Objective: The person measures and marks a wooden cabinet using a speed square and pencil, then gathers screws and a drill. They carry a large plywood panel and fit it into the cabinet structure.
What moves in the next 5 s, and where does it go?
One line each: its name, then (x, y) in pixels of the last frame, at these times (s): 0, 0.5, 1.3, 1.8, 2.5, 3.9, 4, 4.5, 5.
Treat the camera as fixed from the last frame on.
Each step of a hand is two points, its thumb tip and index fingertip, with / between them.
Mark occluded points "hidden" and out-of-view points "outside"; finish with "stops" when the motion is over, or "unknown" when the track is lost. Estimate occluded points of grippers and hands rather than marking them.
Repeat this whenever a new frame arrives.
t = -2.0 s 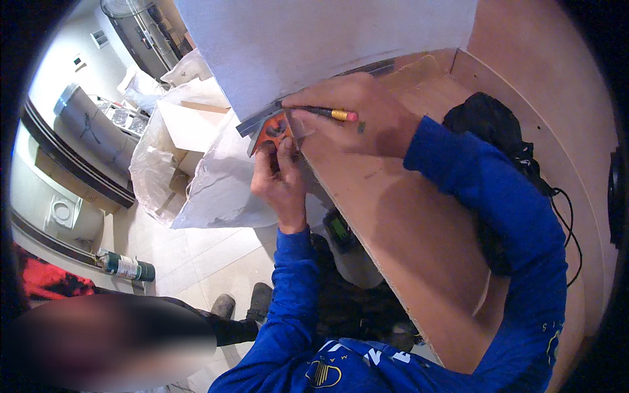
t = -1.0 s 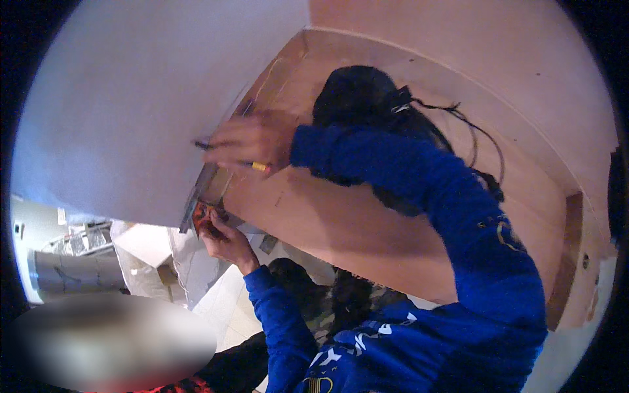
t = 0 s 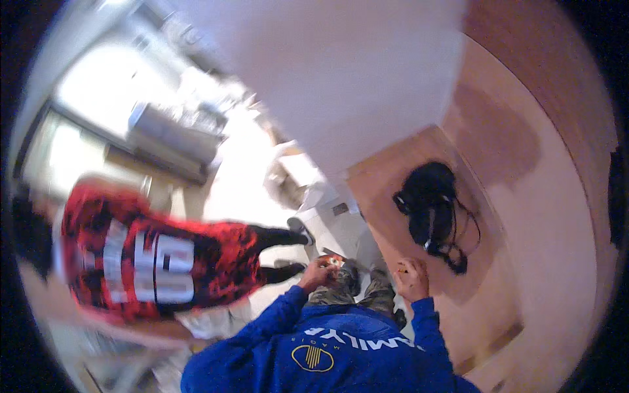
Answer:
orange combination square with steel ruler: (334, 261) (313, 282) (291, 331) (349, 373) outside outside stops
black pencil with yellow and red end: (401, 270) (357, 290) (290, 313) (282, 311) (303, 381) hidden hidden hidden hidden
left hand: (335, 265)/(336, 268) (315, 287)/(318, 293) (313, 326)/(311, 327) (350, 366)/(356, 364) outside outside/(343, 387) (344, 381)/(345, 370) (393, 346)/(394, 331) (409, 293)/(408, 279)
right hand: (392, 277)/(398, 265) (353, 278)/(350, 269) (295, 316)/(287, 317) (285, 315)/(284, 317) (304, 383)/(304, 381) (417, 385)/(412, 378) (410, 381)/(405, 372) (413, 340)/(416, 338) (417, 340)/(418, 340)

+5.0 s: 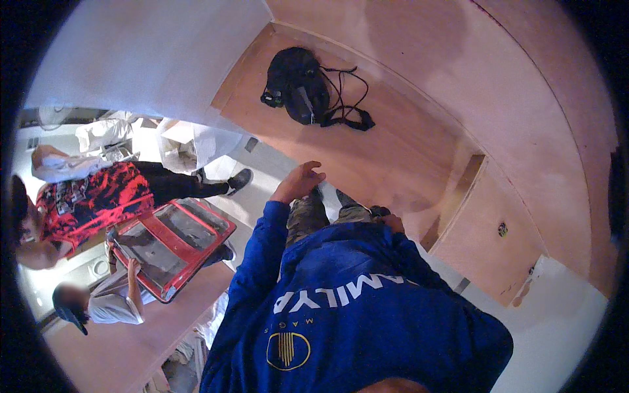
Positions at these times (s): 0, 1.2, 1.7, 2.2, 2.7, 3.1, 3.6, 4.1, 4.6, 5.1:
black and yellow tape measure: (502, 229) (502, 229) (502, 229) (502, 229) (502, 229) (492, 213) (482, 254) (476, 309) hidden hidden
left hand: (323, 177)/(318, 165) (316, 123)/(333, 109) (306, 163)/(311, 155) (414, 209)/(422, 205) (476, 216)/(490, 212) (479, 208)/(494, 203) (475, 247)/(473, 241) (476, 302)/(474, 302) (491, 287)/(488, 284) (492, 279)/(490, 277)
right hand: (376, 219)/(380, 219) (307, 240)/(308, 239) (329, 253)/(333, 250) (322, 270)/(318, 269) (354, 290)/(351, 288) (402, 321)/(397, 319) (470, 307)/(469, 306) (504, 275)/(511, 268) (502, 280)/(507, 276) (497, 283)/(501, 278)

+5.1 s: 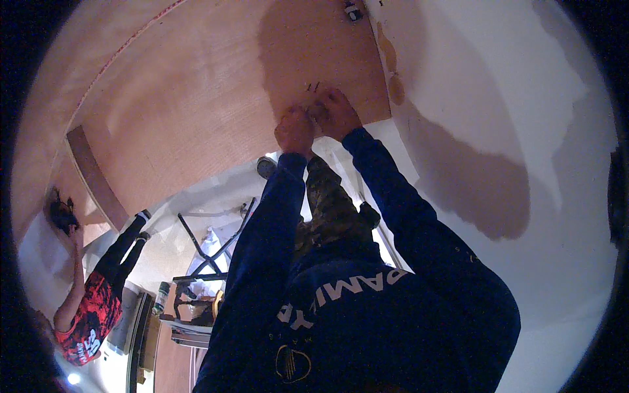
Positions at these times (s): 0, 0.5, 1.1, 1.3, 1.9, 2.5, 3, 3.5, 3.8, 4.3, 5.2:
black and yellow tape measure: hidden hidden hidden hidden hidden hidden (245, 229) (246, 337) (255, 353) hidden hidden
small glue bottle with thin nozzle: (352, 12) (352, 12) (352, 12) (352, 12) (352, 12) (361, 6) (307, 46) (220, 304) (228, 341) (238, 356) (242, 340)
handful of black screws: (313, 92) (309, 85) (314, 87) hidden hidden hidden (217, 231) hidden hidden hidden hidden
left hand: (306, 117)/(299, 116) (298, 87)/(298, 82) (307, 83)/(307, 85) (318, 81)/(315, 80) (319, 92)/(314, 82) (312, 97)/(311, 106) (234, 211)/(241, 210) (236, 332)/(237, 329) (247, 353)/(248, 351) (249, 333)/(253, 331) (250, 337)/(250, 340)
right hand: (317, 114)/(315, 101) (331, 122)/(322, 112) (331, 114)/(329, 106) (324, 101)/(322, 94) (356, 65)/(351, 62) (351, 11)/(365, 3) (305, 51)/(310, 41) (227, 298)/(222, 287) (233, 334)/(229, 326) (240, 347)/(232, 344) (235, 337)/(235, 339)

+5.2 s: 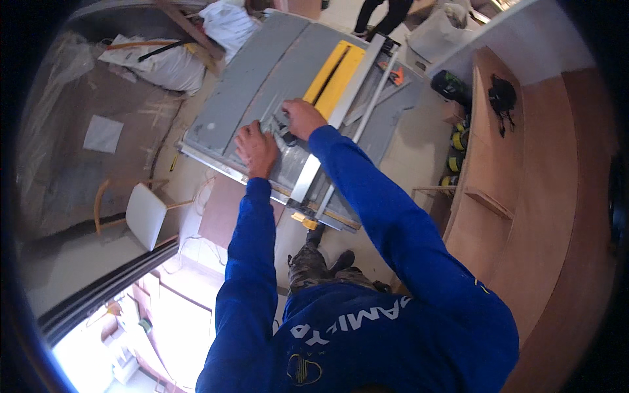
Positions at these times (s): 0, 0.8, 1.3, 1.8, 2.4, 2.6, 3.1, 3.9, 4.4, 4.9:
square plywood panel: (231, 216) (231, 216) (231, 216) (231, 216) (231, 216) (231, 216) (231, 216) (236, 224) (211, 263) (216, 256)
left hand: (267, 136)/(257, 123) (288, 274)/(277, 282) outside/(425, 362) outside/(358, 392) outside/(167, 373) (153, 348)/(162, 318) (284, 292)/(266, 295) (297, 291)/(281, 300) (302, 289)/(288, 299) (295, 289)/(284, 297)
right hand: (292, 119)/(286, 110) (369, 276)/(373, 269) (363, 293)/(369, 292) (344, 308)/(345, 300) (295, 305)/(297, 294) (280, 299)/(284, 290) (271, 208)/(278, 198) (258, 205)/(262, 198) (220, 279)/(225, 272) (227, 267)/(230, 266)

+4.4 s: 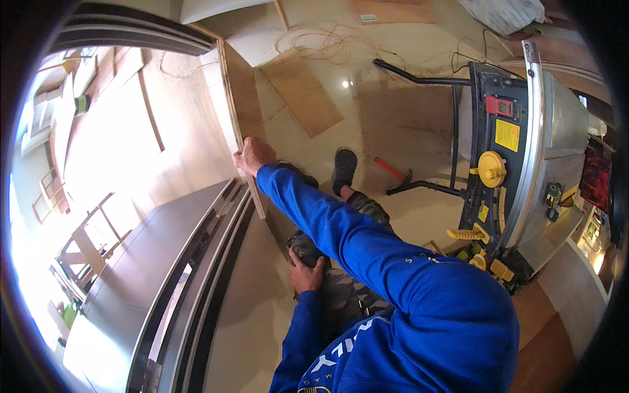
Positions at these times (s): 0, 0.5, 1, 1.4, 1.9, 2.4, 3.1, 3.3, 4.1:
square plywood panel: (242, 118) (272, 120) (227, 133) (143, 136) (107, 125) (111, 69) outside outside outside
left hand: (321, 260)/(289, 250) (313, 252)/(284, 241) (284, 238)/(277, 227) (230, 222)/(237, 222) (222, 217)/(227, 215) (137, 224)/(145, 223) (103, 193)/(112, 196) (91, 197)/(100, 202) (64, 187)/(70, 184)
right hand: (237, 155)/(250, 150) (264, 149)/(267, 150) (221, 169)/(229, 174) (128, 165)/(137, 170) (88, 143)/(95, 144) (94, 74)/(101, 72) outside outside (130, 17)/(131, 17)

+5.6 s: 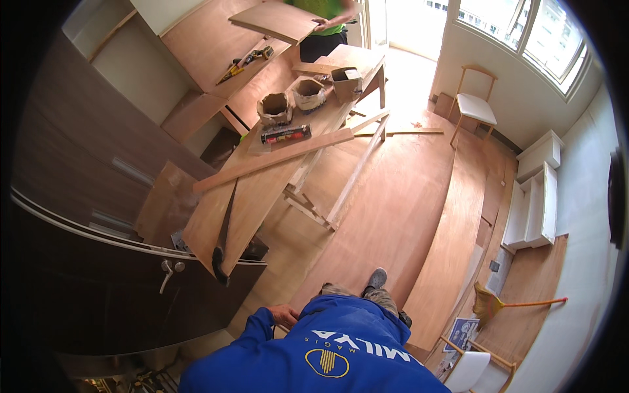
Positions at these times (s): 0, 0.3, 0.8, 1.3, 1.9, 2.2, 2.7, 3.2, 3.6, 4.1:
left hand: (297, 326)/(304, 325) (311, 306)/(318, 307) (335, 245)/(340, 246) (352, 233)/(355, 233) (405, 190)/(406, 190) (397, 176)/(396, 177) (346, 103)/(344, 104) (339, 91)/(336, 89) (354, 92)/(343, 83) (352, 96)/(339, 87)
right hand: (375, 327)/(378, 325) (394, 299)/(397, 297) (392, 211)/(395, 211) (447, 197)/(443, 198) (472, 143)/(465, 152) (461, 134)/(456, 141) (367, 76)/(357, 72) (370, 73)/(359, 71) (376, 77)/(369, 78) (373, 77)/(367, 78)

